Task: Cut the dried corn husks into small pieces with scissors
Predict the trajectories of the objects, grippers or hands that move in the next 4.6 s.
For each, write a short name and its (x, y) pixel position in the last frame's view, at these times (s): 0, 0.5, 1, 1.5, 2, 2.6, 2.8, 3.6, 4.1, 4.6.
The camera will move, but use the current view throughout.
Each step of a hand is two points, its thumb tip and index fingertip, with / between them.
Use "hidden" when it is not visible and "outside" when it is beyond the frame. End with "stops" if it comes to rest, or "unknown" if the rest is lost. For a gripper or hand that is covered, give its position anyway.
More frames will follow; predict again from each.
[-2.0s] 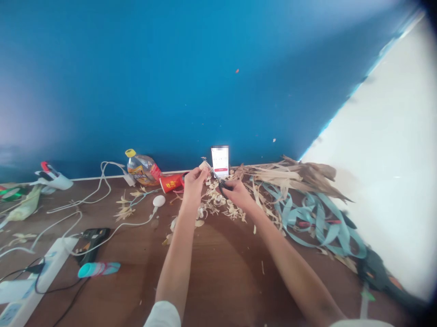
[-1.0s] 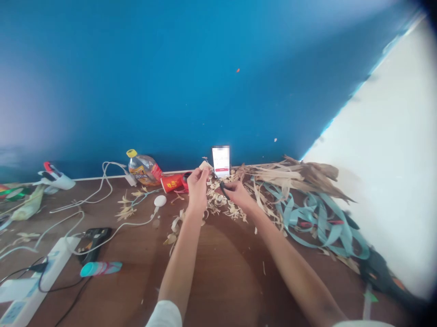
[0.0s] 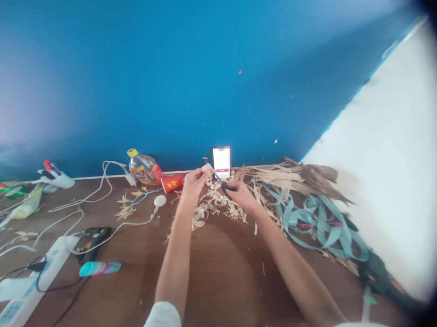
black-handled scissors: (223, 183) (223, 185) (222, 184) (222, 184) (224, 186) (231, 185) (236, 181) (236, 177) (226, 189) (231, 180)
small dried corn husk piece: (207, 169) (209, 168) (207, 169) (209, 170) (209, 174) (207, 179) (207, 178) (213, 183) (213, 177) (219, 185)
left hand: (212, 171)/(211, 173) (208, 167)/(209, 174) (208, 167)/(208, 176) (209, 168)/(208, 177) (209, 173)/(209, 180) (207, 180)/(209, 182) (207, 178)/(209, 179) (215, 177)/(214, 182) (213, 173)/(212, 183) (220, 182)/(220, 190)
right hand: (220, 191)/(223, 197) (219, 191)/(224, 197) (220, 190)/(224, 196) (221, 191)/(227, 197) (225, 192)/(230, 197) (231, 190)/(236, 196) (232, 183)/(234, 189) (230, 186)/(232, 186) (224, 197)/(227, 192) (228, 187)/(227, 175)

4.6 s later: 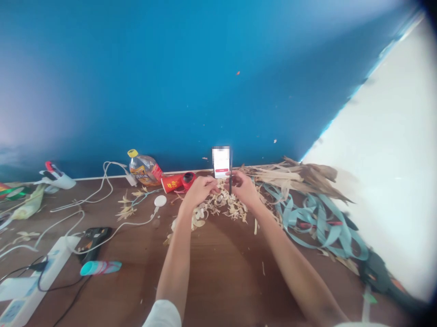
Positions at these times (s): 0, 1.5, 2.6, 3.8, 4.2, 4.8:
small dried corn husk piece: (218, 184) (223, 180) (211, 171) (211, 180) (212, 182) (215, 183)
left hand: (220, 181)/(219, 190) (221, 180)/(223, 183) (214, 170)/(213, 173) (213, 180)/(212, 185) (214, 184)/(213, 189) (216, 183)/(217, 186)
right hand: (227, 186)/(227, 175) (230, 183)/(228, 172) (225, 190)/(219, 182) (235, 193)/(226, 188) (240, 193)/(230, 190) (235, 193)/(227, 189)

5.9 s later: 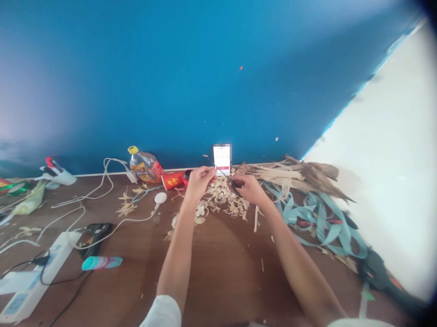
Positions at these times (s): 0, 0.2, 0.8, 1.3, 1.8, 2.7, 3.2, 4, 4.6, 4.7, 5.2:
left hand: (216, 171)/(216, 172) (216, 171)/(217, 175) (218, 174)/(219, 183) (218, 174)/(219, 177) (216, 170)/(217, 175) (216, 170)/(215, 173) (218, 169)/(218, 175) (216, 168)/(216, 172) stops

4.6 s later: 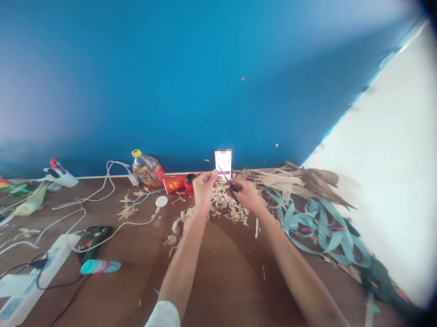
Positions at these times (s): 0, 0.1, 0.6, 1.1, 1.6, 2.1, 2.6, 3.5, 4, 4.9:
left hand: (218, 172)/(218, 175) (217, 172)/(218, 174) (215, 171)/(216, 175) (213, 171)/(213, 174) (212, 171)/(213, 177) (215, 170)/(216, 175) (217, 175)/(218, 177) (216, 180)/(217, 183) (217, 182)/(217, 186) (219, 173)/(219, 176)
right hand: (230, 191)/(227, 187) (230, 191)/(227, 188) (229, 192)/(226, 187) (226, 193)/(222, 189) (225, 194)/(221, 189) (226, 193)/(222, 188) (231, 193)/(225, 188) (236, 194)/(229, 191) (240, 196)/(230, 194) (233, 191)/(228, 186)

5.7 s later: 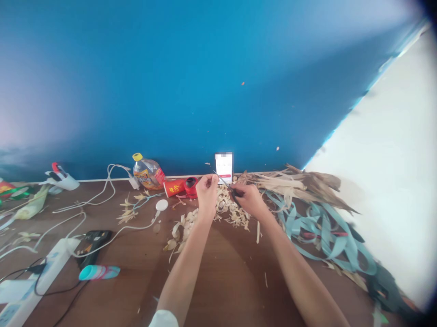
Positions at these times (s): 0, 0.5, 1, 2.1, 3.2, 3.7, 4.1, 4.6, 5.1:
black-handled scissors: (231, 189) (235, 191) (240, 193) (243, 201) (245, 206) (246, 208) (246, 209) (245, 206) (246, 198)
small dried corn husk piece: (216, 178) (218, 181) (218, 186) (220, 196) (222, 202) (223, 205) (223, 205) (224, 204) (225, 198)
left hand: (217, 176)/(218, 179) (219, 181)/(219, 182) (219, 186)/(219, 189) (220, 196)/(219, 200) (223, 202)/(221, 206) (224, 207)/(222, 209) (225, 206)/(222, 207) (225, 206)/(222, 208) (226, 202)/(224, 202)
right hand: (233, 195)/(228, 191) (236, 197)/(230, 194) (245, 198)/(237, 197) (251, 205)/(242, 207) (249, 212)/(245, 215) (251, 216)/(245, 217) (251, 217)/(245, 218) (255, 212)/(250, 216) (250, 203)/(246, 206)

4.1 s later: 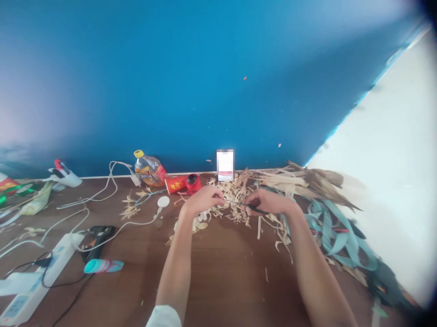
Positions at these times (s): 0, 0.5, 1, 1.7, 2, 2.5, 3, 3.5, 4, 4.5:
black-handled scissors: (247, 205) (246, 203) (248, 195) (239, 184) (238, 183) (235, 189) (238, 181) (240, 180) (241, 182) (243, 187)
small dried corn husk piece: (225, 202) (225, 201) (226, 194) (231, 188) (230, 186) (227, 191) (231, 183) (233, 186) (231, 186) (230, 183)
left hand: (226, 202)/(223, 203) (227, 202)/(223, 204) (227, 198)/(225, 198) (231, 197)/(231, 190) (231, 193)/(231, 189) (232, 194)/(233, 195) (229, 185)/(230, 187) (234, 191)/(233, 193) (232, 189)/(232, 193) (229, 185)/(228, 190)
right hand: (252, 213)/(246, 214) (256, 208)/(251, 212) (251, 200)/(247, 202) (237, 190)/(233, 183) (240, 190)/(234, 183) (241, 194)/(232, 186) (236, 187)/(234, 179) (237, 187)/(236, 176) (241, 189)/(235, 181) (252, 194)/(240, 189)

